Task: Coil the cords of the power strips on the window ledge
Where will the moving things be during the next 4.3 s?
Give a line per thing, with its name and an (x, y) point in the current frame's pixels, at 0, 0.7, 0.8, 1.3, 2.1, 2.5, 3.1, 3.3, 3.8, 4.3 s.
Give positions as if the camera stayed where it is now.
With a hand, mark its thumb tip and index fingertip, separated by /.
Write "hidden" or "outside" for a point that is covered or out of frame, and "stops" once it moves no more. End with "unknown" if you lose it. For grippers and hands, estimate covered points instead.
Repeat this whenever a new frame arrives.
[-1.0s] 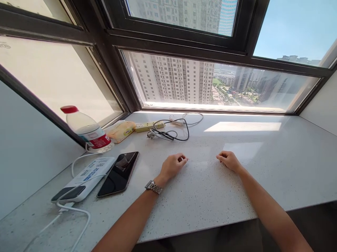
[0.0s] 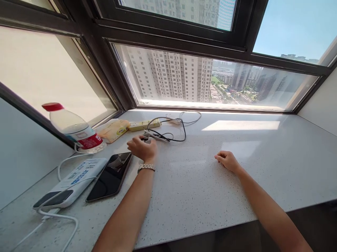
left hand: (152, 140)/(145, 136) (160, 132)/(157, 129) (163, 133)/(160, 130) (163, 133)/(157, 134) (170, 138)/(167, 144) (179, 128)/(173, 139) (198, 142)/(197, 129) (199, 141)/(197, 128) (190, 145)/(196, 136) (192, 145)/(192, 135)
right hand: (214, 156)/(217, 161) (214, 156)/(217, 162) (214, 155)/(217, 162) (215, 156)/(217, 162) (188, 134)/(187, 136) (191, 133)/(191, 135) (219, 122)/(211, 127) (221, 120)/(213, 127) (223, 119)/(214, 127) (255, 106)/(247, 115)

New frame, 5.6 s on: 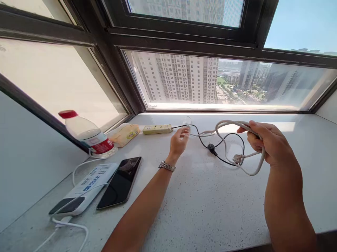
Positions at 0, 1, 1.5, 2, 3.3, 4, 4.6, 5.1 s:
white power strip with grey cord: (185, 131) hidden hidden (225, 169) stops
yellow power strip with black cord: (157, 130) (144, 128) (148, 128) (149, 128) (143, 129) stops
left hand: (189, 132)/(190, 128) (166, 106)/(170, 109) (232, 146)/(236, 136) (219, 112)/(222, 118) (231, 154)/(230, 146) (210, 129)/(208, 129) (178, 108)/(173, 106) (149, 102)/(155, 105)

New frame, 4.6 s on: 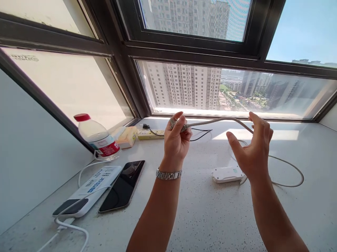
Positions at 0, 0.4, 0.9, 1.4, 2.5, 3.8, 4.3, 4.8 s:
left hand: (185, 116)/(181, 113) (159, 109)/(165, 112) (126, 119)/(133, 114) (114, 112)/(114, 109) (236, 153)/(228, 160) (172, 114)/(171, 130) unknown
right hand: (229, 133)/(240, 117) (220, 139)/(216, 145) (226, 150)/(237, 155) (244, 129)/(255, 146) (251, 145)/(240, 159) (216, 143)/(229, 152) (240, 135)/(249, 143) (264, 126)/(266, 132)

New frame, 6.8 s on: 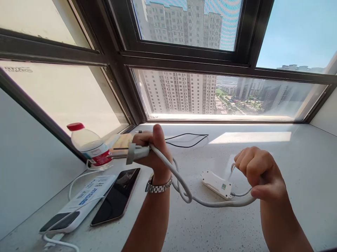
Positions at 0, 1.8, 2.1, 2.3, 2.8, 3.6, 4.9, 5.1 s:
white power strip with grey cord: (217, 185) (208, 202) (204, 207) (202, 207) (198, 195) (200, 196) (212, 226) (226, 223)
left hand: (165, 126)/(158, 145) (47, 136)/(91, 147) (51, 132)/(80, 149) (155, 118)/(151, 134) (187, 125)/(180, 136) (212, 140)/(204, 142) unknown
right hand: (248, 192)/(261, 185) (223, 149)/(232, 151) (234, 142)/(238, 144) (214, 149)/(220, 133) (193, 166)/(194, 160) (219, 139)/(223, 144) (235, 134)/(237, 142) (230, 142)/(237, 153)

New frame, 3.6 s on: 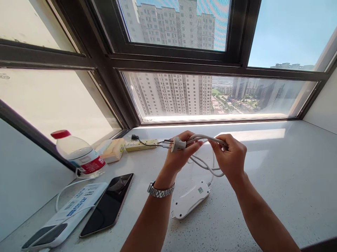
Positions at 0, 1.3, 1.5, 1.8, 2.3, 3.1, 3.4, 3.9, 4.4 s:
white power strip with grey cord: (191, 200) (207, 229) (218, 225) (217, 226) (216, 227) (218, 224) (224, 181) (182, 173) (196, 178)
right hand: (210, 140)/(215, 145) (228, 134)/(231, 142) (222, 142)/(230, 153) (216, 167)/(235, 181) (224, 153)/(223, 187) (204, 141)/(197, 161) (201, 157)/(207, 161) (187, 183)/(172, 167) (197, 149)/(199, 156)

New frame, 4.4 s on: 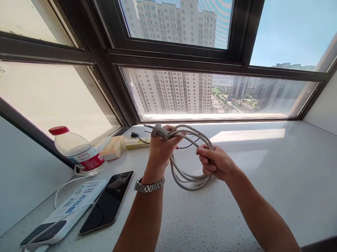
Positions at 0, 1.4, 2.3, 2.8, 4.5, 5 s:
white power strip with grey cord: (197, 176) (209, 170) (217, 180) (215, 169) (196, 163) (186, 174)
left hand: (188, 132)/(178, 136) (170, 119)/(168, 143) (226, 143)/(213, 156) (205, 134)/(195, 142) (123, 117)/(133, 129) unknown
right hand: (199, 147)/(200, 155) (215, 130)/(212, 141) (243, 122)/(236, 142) (237, 123)/(225, 137) (188, 173)/(197, 175) (183, 188)/(181, 168)

